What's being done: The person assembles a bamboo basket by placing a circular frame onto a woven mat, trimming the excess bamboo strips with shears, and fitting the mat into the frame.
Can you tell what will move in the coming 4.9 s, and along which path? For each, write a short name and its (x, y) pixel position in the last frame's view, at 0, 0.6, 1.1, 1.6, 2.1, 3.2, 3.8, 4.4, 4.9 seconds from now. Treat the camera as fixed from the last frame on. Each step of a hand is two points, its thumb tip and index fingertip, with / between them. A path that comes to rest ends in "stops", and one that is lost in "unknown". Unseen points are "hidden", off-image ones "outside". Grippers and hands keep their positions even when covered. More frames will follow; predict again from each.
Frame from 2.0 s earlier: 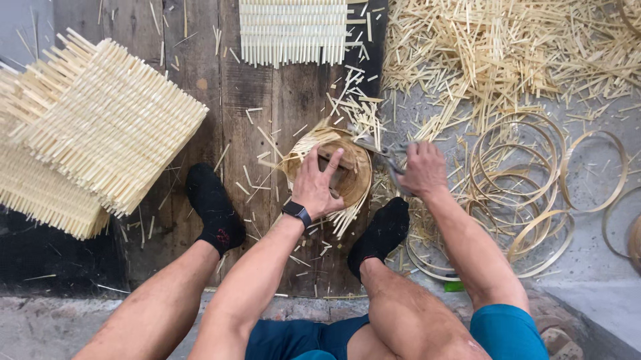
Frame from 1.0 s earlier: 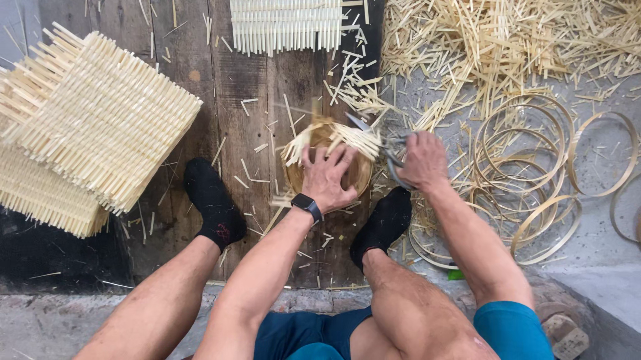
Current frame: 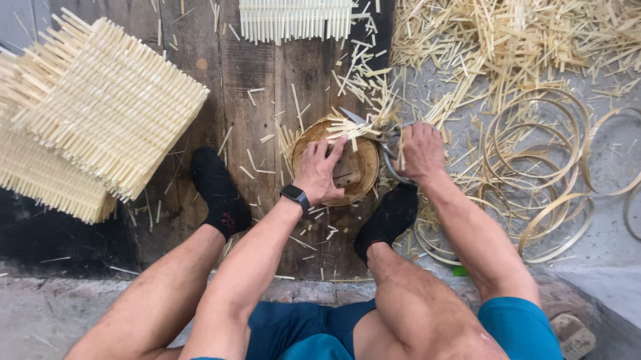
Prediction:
metal shears: (383, 138) (391, 142) (385, 140) (370, 139) (366, 136) (435, 119) (435, 112) stops
round wooden mold with handle: (335, 162) (330, 160) (325, 161) (327, 163) (327, 168) (331, 166) (342, 170) (339, 165) (343, 151)
round woven bamboo basket: (335, 161) (327, 160) (320, 160) (322, 163) (322, 166) (332, 164) (341, 164) (338, 167) (340, 154)
woven bamboo offcut strip: hidden (422, 150) (420, 150) (410, 150) (400, 127) (522, 91) stops
left hand: (341, 191)/(344, 133) (340, 188)/(330, 128) (360, 168)/(323, 122) (356, 186)/(351, 138) (335, 195)/(361, 168) (323, 122)/(322, 119) (355, 128)/(349, 124) (306, 150)/(303, 145) (307, 173)/(314, 168)
right hand: (396, 150)/(412, 139) (409, 166)/(423, 143) (402, 152)/(411, 137) (382, 143)/(401, 132) (401, 132)/(400, 128) (422, 148)/(446, 133) (378, 165)/(383, 163) (373, 170)/(378, 168) (374, 174)/(370, 172)

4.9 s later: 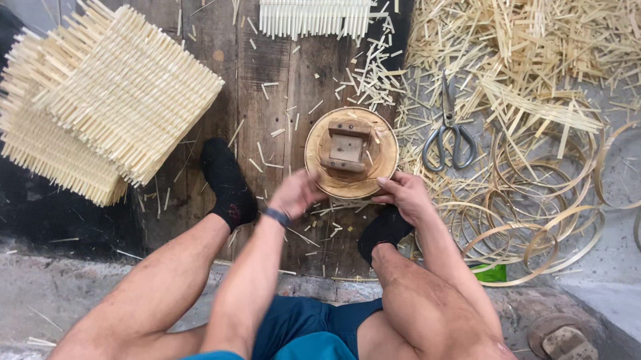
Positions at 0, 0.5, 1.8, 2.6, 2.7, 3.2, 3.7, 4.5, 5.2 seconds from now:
round wooden mold with handle: (351, 153) (347, 147) (393, 158) (411, 157) (407, 162) (379, 173) (353, 132) hidden hidden
round woven bamboo basket: (351, 154) (346, 149) (332, 138) outside stops
square woven bamboo mat: (314, 15) (314, 15) (314, 15) (314, 15) (314, 15) outside outside (343, 155) (349, 145)
left hand: (314, 173)/(321, 168) (322, 173)/(322, 165) (295, 113)/(295, 109) (276, 23)/(270, 21) (288, 25)/(264, 9) (299, 52)/(272, 59) (274, 32)/(268, 27) (317, 191)/(322, 189) (313, 147)/(310, 141)
right hand: (381, 178)/(377, 176) (375, 172)/(372, 177) (407, 175)/(402, 161) (425, 171)/(423, 152) (422, 178)/(421, 158) (402, 184)/(394, 173) (371, 150)/(372, 133) (441, 146)/(415, 141) (399, 151)/(406, 143)

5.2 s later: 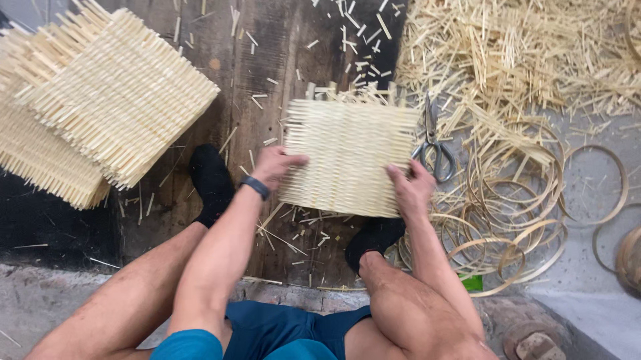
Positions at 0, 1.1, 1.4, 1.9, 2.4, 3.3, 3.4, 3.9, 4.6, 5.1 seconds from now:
square woven bamboo mat: (350, 155) (331, 146) (336, 142) (332, 148) stops
bamboo hoop: hidden hidden hidden (537, 198) (386, 225) (346, 235) (346, 203) (349, 197) (333, 148) (329, 145)
left hand: (306, 159)/(303, 154) (323, 197)/(322, 198) (319, 197)/(317, 193) (362, 236)/(358, 239) (351, 137)/(369, 136) (324, 144)/(337, 186) (292, 150)/(316, 166) (297, 131)/(290, 154) (287, 134)/(282, 127) (285, 137)/(281, 128)
right hand: (389, 167)/(395, 160) (373, 158)/(379, 154) (380, 156)/(392, 152) (519, 198)/(518, 200) (450, 268)/(454, 246) (352, 188)/(362, 176) (410, 169)/(406, 161) (422, 153)/(424, 188) (376, 153)/(381, 146) (374, 150)/(381, 145)

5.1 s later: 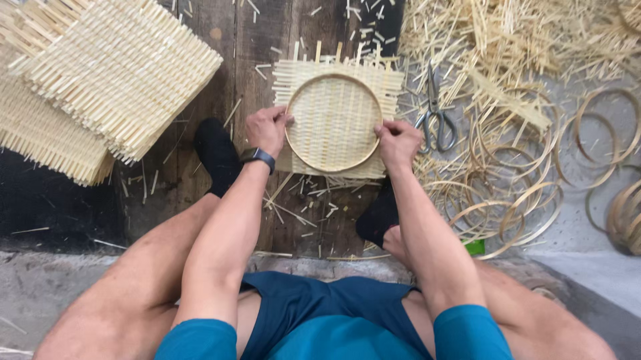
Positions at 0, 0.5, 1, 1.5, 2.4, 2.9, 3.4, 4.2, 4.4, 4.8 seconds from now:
metal shears: (435, 113) (435, 113) (435, 113) (435, 113) (435, 113) (435, 113) (435, 113) (435, 113) (418, 125) (426, 144)
square woven bamboo mat: (335, 118) (335, 118) (335, 118) (335, 118) (329, 118) (334, 128) (335, 134) (326, 123) (324, 122) (331, 122)
bamboo hoop: (334, 123) (334, 126) (336, 129) (336, 133) (330, 128) (334, 132) (335, 140) (323, 121) (321, 123) (329, 124)
left hand: (290, 116)/(286, 107) (290, 122)/(285, 117) (291, 124)/(286, 118) (292, 129)/(284, 122) (335, 80)/(336, 76) (340, 79)/(331, 89) (338, 87)/(327, 97) (300, 167)/(309, 158) (349, 147)/(315, 95) (347, 159)/(352, 106)
right hand: (378, 127)/(384, 122) (380, 126)/(387, 122) (380, 131)/(385, 127) (371, 135)/(388, 121) (330, 128)/(333, 102) (356, 88)/(361, 104) (362, 100)/(358, 117) (425, 154)/(437, 145) (409, 153)/(428, 139) (405, 167)/(414, 164)

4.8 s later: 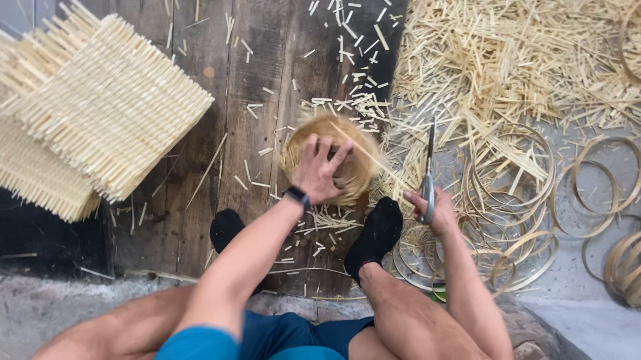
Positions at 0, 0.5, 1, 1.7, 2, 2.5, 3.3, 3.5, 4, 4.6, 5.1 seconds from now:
metal shears: (429, 180) (381, 181) (387, 163) (394, 155) (404, 170) (389, 160) (382, 165) (380, 160) (385, 167) (381, 174) (378, 166)
round wooden mold with handle: (329, 157) (323, 156) (335, 164) (340, 169) (339, 166) (340, 172) (338, 176) (336, 174) (335, 174) (333, 174) (329, 175)
square woven bamboo mat: (327, 159) (322, 157) (334, 166) (339, 171) (337, 166) (338, 170) (336, 174) (335, 172) (334, 174) (333, 174) (329, 175)
bamboo hoop: (327, 157) (322, 156) (334, 164) (339, 169) (338, 166) (339, 172) (337, 176) (335, 173) (335, 174) (333, 174) (329, 175)
woven bamboo offcut strip: hidden hidden hidden hidden hidden hidden hidden hidden hidden (385, 151) (385, 167)
left hand: (346, 191)/(350, 143) (335, 176)/(337, 136) (344, 182)/(340, 137) (330, 190)/(361, 156) (360, 192)/(321, 140) (334, 205)/(348, 148) (346, 200)/(322, 150) (342, 201)/(325, 146) (323, 206)/(343, 152) (344, 205)/(350, 161) (330, 210)/(352, 175)
right hand: (406, 200)/(417, 195) (368, 193)/(372, 202) (390, 176)/(410, 173) (392, 173)/(420, 160) (401, 184)/(426, 174) (391, 176)/(410, 166) (385, 175)/(409, 164) (388, 171)/(409, 169) (407, 177)/(413, 176) (387, 173)/(398, 177) (383, 172)/(396, 169)

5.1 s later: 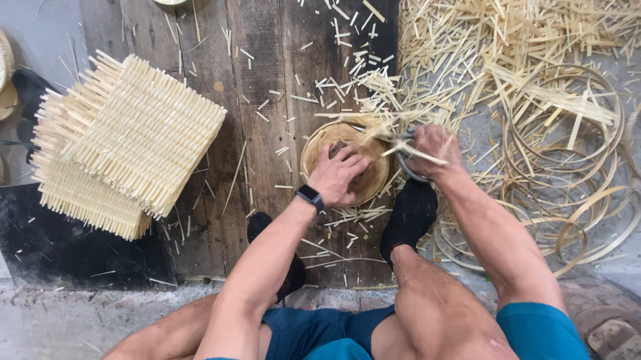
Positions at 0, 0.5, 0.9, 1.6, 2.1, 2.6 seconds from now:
metal shears: (399, 142) (391, 139) (413, 158) (466, 90) (448, 101) (448, 101)
woven bamboo offcut strip: (406, 142) (424, 139) (421, 132) (452, 78) (397, 70) (397, 70)
left hand: (354, 196)/(369, 157) (353, 191)/(356, 143) (347, 197)/(366, 154) (367, 172)/(366, 152) (359, 136)/(353, 133) (309, 152)/(302, 157)
right hand: (406, 147)/(421, 142) (416, 160)/(423, 143) (418, 165)/(421, 144) (449, 117)/(469, 109) (375, 171)/(381, 167) (379, 174)/(393, 173)

